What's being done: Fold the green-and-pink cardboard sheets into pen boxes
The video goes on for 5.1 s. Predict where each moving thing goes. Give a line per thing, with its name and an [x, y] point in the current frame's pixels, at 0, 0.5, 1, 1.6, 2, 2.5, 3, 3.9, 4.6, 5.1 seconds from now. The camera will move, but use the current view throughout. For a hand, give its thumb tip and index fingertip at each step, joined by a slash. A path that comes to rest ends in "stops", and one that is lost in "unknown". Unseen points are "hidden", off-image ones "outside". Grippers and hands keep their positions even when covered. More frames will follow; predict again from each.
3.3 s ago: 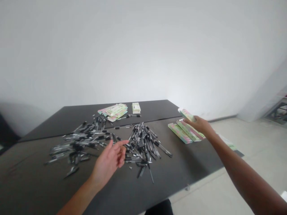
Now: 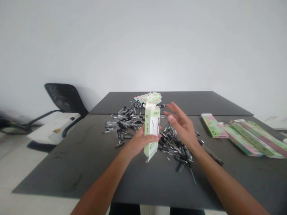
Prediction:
green-and-white pen box: [152, 130] [164, 143] [170, 157] hidden hidden [152, 139] [172, 133] hidden hidden hidden
left hand: [160, 138]/[159, 128] [155, 150]/[172, 146] [155, 127]/[171, 134] [169, 140]/[161, 127] [176, 150]/[162, 124] [141, 119]/[150, 122] [140, 116]/[154, 121] [176, 157]/[174, 144] [154, 128]/[162, 126] [149, 132]/[167, 127]
right hand: [168, 117]/[170, 102] [167, 126]/[163, 118] [162, 120]/[166, 131] [170, 129]/[178, 118] [165, 126]/[171, 114] [150, 153]/[148, 127] [168, 125]/[173, 115] [169, 128]/[160, 114] [173, 119]/[164, 121] [167, 126]/[168, 109]

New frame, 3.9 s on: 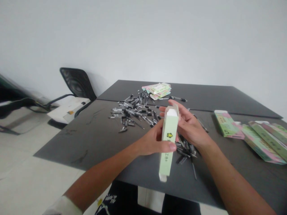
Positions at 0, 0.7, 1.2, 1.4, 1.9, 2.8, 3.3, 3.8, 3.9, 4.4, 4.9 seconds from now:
green-and-white pen box: [169, 142] [171, 128] [162, 127] [163, 130] [165, 128] [164, 132] [164, 137] [160, 140] stops
left hand: [180, 148]/[179, 136] [159, 116]/[169, 116] [153, 119]/[173, 118] [148, 120]/[176, 124] [162, 129]/[147, 110] [170, 141]/[154, 119] [167, 133]/[158, 117] [168, 129]/[159, 112] [169, 130]/[159, 112] [170, 132]/[158, 113] [171, 132]/[159, 112]
right hand: [175, 118]/[168, 103] [182, 109]/[171, 111] [173, 116]/[177, 98] [172, 125]/[177, 108] [171, 133]/[177, 115] [170, 143]/[170, 127] [184, 116]/[168, 109] [171, 120]/[164, 110] [172, 118]/[165, 109] [175, 117]/[167, 109] [176, 114]/[166, 109]

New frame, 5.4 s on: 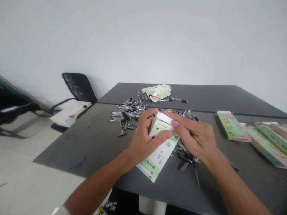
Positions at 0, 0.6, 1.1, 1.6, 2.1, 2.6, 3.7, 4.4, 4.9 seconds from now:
green-and-white pen box: [159, 146] [158, 147] [158, 150] [156, 150] [157, 148] [160, 142] [163, 145] [168, 142] [167, 142]
left hand: [170, 134]/[156, 111] [170, 136]/[163, 115] [174, 139]/[166, 116] [177, 145]/[165, 115] [176, 145]/[168, 117] [172, 145]/[161, 113] [158, 129]/[181, 149] [157, 128]/[182, 149] [158, 127]/[179, 150]
right hand: [174, 124]/[164, 114] [168, 122]/[160, 117] [170, 124]/[161, 117] [169, 124]/[162, 118] [168, 128]/[162, 121] [171, 124]/[165, 110] [171, 130]/[173, 110] [180, 115]/[174, 105] [177, 117]/[168, 110]

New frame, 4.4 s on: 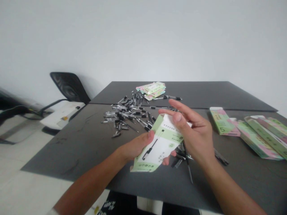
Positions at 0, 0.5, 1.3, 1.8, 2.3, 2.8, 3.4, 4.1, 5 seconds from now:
green-and-white pen box: [159, 143] [158, 144] [154, 144] [152, 137] [150, 140] [156, 146] [156, 150] [152, 144] [141, 124]
left hand: [148, 130]/[174, 148] [149, 128]/[172, 150] [145, 124]/[171, 151] [139, 121]/[167, 142] [139, 121]/[168, 142] [146, 128]/[172, 155] [154, 129]/[172, 162] [137, 127]/[168, 157] [126, 104]/[152, 109]
right hand: [170, 116]/[165, 105] [167, 118]/[158, 111] [165, 132]/[158, 112] [172, 118]/[171, 111] [168, 130]/[167, 114] [163, 132]/[159, 106] [166, 131]/[158, 114] [161, 138]/[160, 110] [149, 136]/[158, 109]

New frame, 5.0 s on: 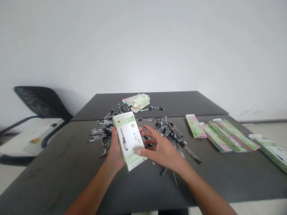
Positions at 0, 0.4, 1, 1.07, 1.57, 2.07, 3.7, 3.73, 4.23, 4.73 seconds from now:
green-and-white pen box: [130, 140] [130, 138] [209, 101] [209, 101] [196, 112] stops
green-and-white pen box: [140, 99] [140, 99] [140, 99] [140, 99] [140, 99] [140, 99] [142, 92] [146, 92] [145, 129] hidden
left hand: [114, 124]/[138, 126] [111, 127]/[135, 122] [134, 130]/[147, 131] [134, 131]/[146, 132] [137, 136]/[144, 134] [158, 162]/[154, 169] [151, 156]/[149, 164] [150, 155]/[148, 160] [150, 146]/[133, 125] unknown
right hand: [137, 153]/[143, 124] [143, 164]/[141, 153] [218, 109]/[219, 107] [217, 110]/[218, 107] [217, 114]/[210, 112] [157, 147]/[168, 145] [143, 92]/[142, 90] [144, 93]/[143, 90] [142, 134]/[146, 128] [135, 169]/[143, 129]

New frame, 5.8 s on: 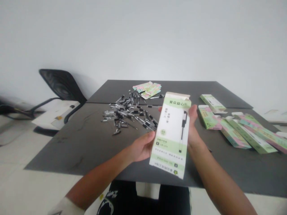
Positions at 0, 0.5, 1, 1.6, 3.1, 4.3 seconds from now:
green-and-white pen box: [171, 135] [164, 129] [170, 127] [147, 122] [165, 144] [156, 120]
left hand: [155, 135]/[171, 137] [148, 117]/[173, 129] [165, 134]/[168, 129] [148, 118]/[156, 115] [168, 167]/[171, 130] [163, 136]/[146, 109]
right hand: [195, 104]/[161, 107] [172, 106]/[149, 120] [186, 101]/[164, 104] [176, 117]/[168, 96] [164, 125]/[159, 109] [155, 133]/[174, 103]

